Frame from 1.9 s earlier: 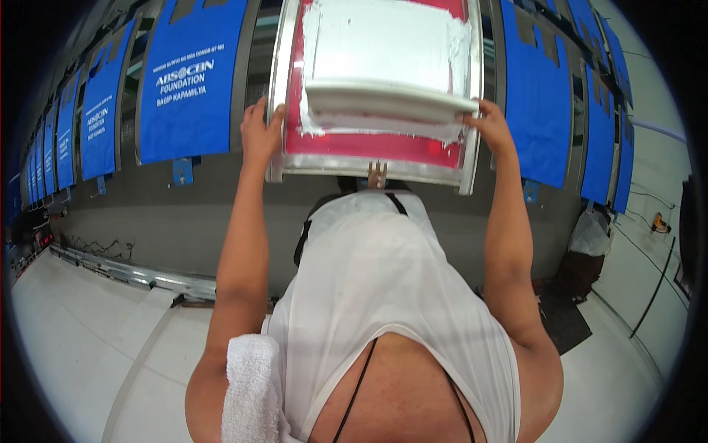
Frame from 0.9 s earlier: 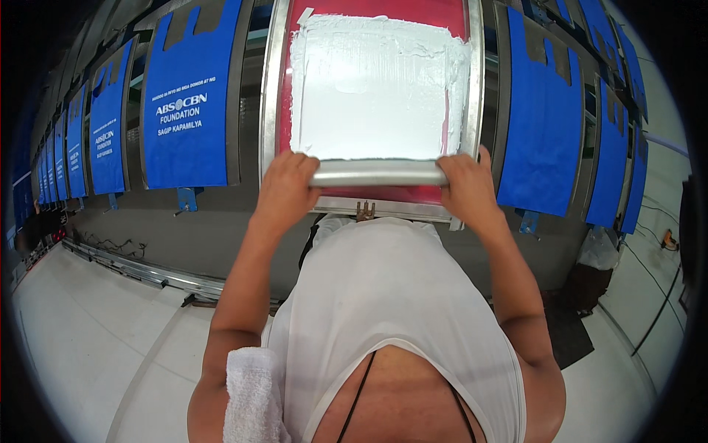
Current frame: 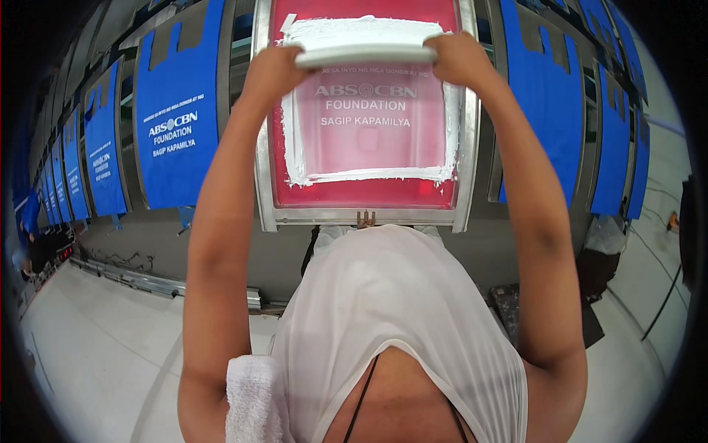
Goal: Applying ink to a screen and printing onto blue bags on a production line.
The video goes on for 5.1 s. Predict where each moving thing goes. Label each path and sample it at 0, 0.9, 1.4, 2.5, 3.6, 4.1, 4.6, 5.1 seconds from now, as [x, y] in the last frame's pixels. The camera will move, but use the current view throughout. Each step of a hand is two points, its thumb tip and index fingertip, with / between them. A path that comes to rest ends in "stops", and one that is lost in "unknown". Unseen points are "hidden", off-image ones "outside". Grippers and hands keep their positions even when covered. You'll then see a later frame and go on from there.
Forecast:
metal-framed red printing screen: [367, 97] [367, 97] [367, 97] [356, 93] [400, 104] [539, 135] [539, 135] [548, 135]
aluminium-handled squeegee: [366, 55] [372, 190] [363, 35] [347, 137] [397, 144] [538, 168] [534, 150] [533, 164]
left hand: [312, 78]/[301, 65] [310, 195]/[312, 176] [315, 50]/[305, 34] [373, 230]/[371, 246] [261, 168]/[251, 157] [461, 167]/[441, 152] [464, 145]/[440, 132] [480, 163]/[462, 141]
right hand: [442, 72]/[428, 56] [445, 192]/[431, 173] [437, 48]/[420, 33] [411, 146]/[392, 125] [472, 154]/[470, 140] [581, 184]/[580, 173] [576, 165]/[573, 156] [574, 181]/[574, 169]

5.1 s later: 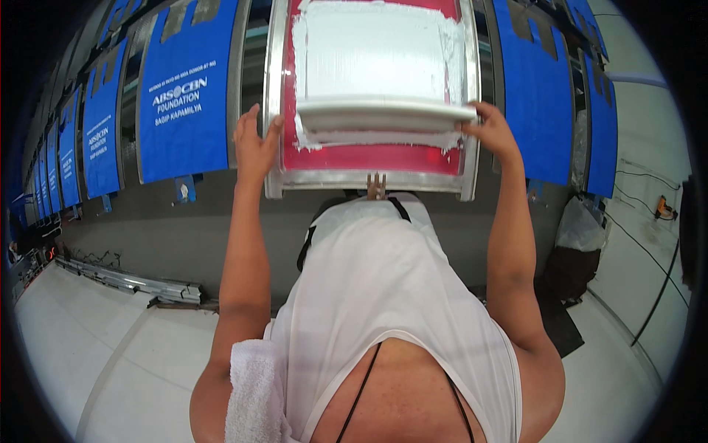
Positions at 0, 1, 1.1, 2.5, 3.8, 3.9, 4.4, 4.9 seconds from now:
aluminium-handled squeegee: [385, 115] [390, 150] [390, 152] [378, 16] [358, 1] outside [363, 143] [379, 126]
left hand: [281, 122]/[258, 105] [324, 159]/[325, 143] [328, 162]/[328, 147] [331, 27]/[320, 13] [377, 205]/[375, 217] [379, 205]/[375, 218] [386, 196]/[378, 217] [366, 194]/[355, 211]
right hand: [459, 126]/[459, 113] [461, 155]/[451, 138] [459, 159]/[451, 144] [443, 33]/[429, 20] [425, 6]/outside [413, 1]/outside [427, 149]/[410, 129] [448, 137]/[448, 120]

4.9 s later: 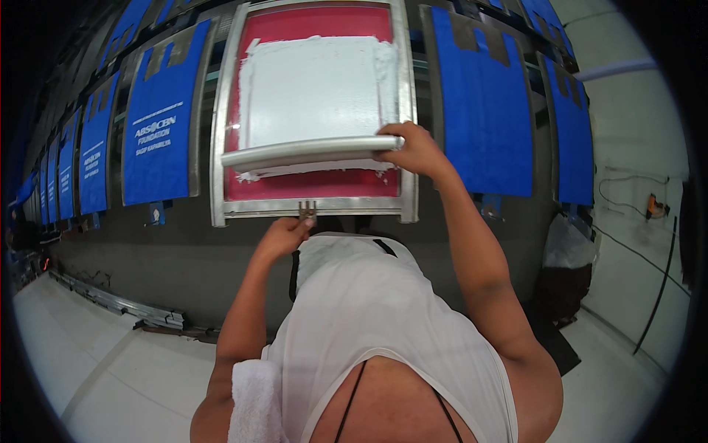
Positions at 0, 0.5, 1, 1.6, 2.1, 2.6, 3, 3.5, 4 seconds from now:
metal-framed red printing screen: [314, 102] [324, 101] [385, 99] [486, 121] [484, 122] [497, 117] stops
aluminium-handled squeegee: [312, 153] [317, 133] [384, 135] [486, 147] [483, 142] [487, 164] [494, 131] [494, 168] [492, 197]
left hand: [312, 221]/[304, 238] [244, 181]/[239, 181] [259, 161]/[254, 153] [402, 148]/[389, 139] [401, 141]/[388, 135] [437, 157]/[420, 132] [453, 122]/[454, 111] [453, 174]/[456, 156] [456, 202]/[461, 188]
right hand: [381, 157]/[382, 140] [378, 136]/[379, 123] [457, 145]/[455, 131] [533, 159]/[529, 146] [530, 156]/[526, 144] [537, 176]/[533, 162] [533, 147]/[525, 135] [531, 178]/[524, 163] [528, 202]/[521, 186]

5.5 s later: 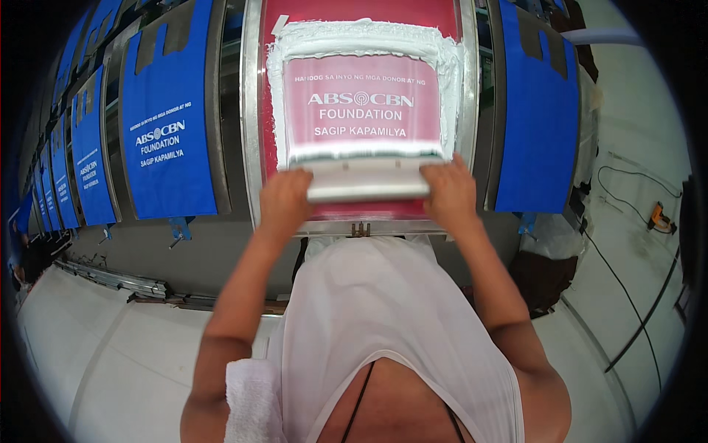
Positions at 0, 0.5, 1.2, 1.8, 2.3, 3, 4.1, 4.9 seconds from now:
metal-framed red printing screen: [362, 104] [362, 104] [359, 101] [358, 99] [372, 106] [530, 135] stops
aluminium-handled squeegee: [366, 181] [348, 22] [345, 16] [346, 197] [358, 145] [526, 169] [524, 165] [531, 151]
left hand: [304, 189]/[310, 170] [292, 31]/[273, 6] [370, 240]/[365, 255] [362, 226]/[357, 242] [231, 175]/[229, 175] [438, 165]/[421, 149] [473, 169]/[455, 148] [494, 157]/[503, 139]
right hand: [433, 185]/[425, 169] [441, 30]/[424, 15] [409, 26]/[389, 9] [410, 204]/[402, 184] [420, 154]/[421, 134] [566, 189]/[566, 176] [563, 185]/[563, 172] [560, 164]/[558, 153]

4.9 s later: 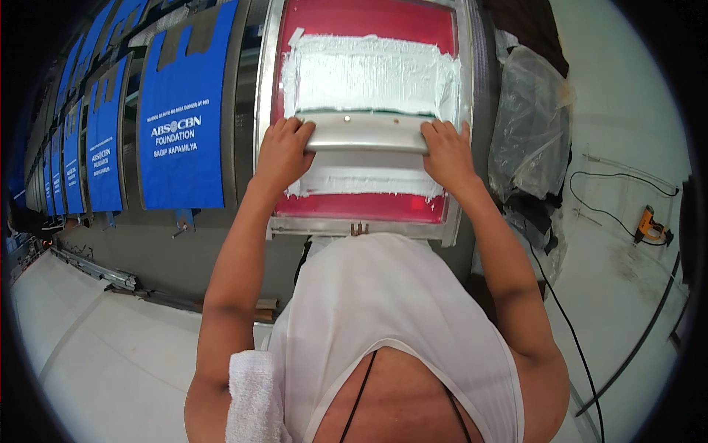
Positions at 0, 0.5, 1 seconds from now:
aluminium-handled squeegee: [366, 133] [373, 211] [370, 77]
left hand: [305, 148]/[311, 126] [312, 218]/[316, 203] [318, 97]/[307, 80]
right hand: [436, 147]/[428, 131] [439, 220]/[429, 200] [445, 98]/[433, 83]

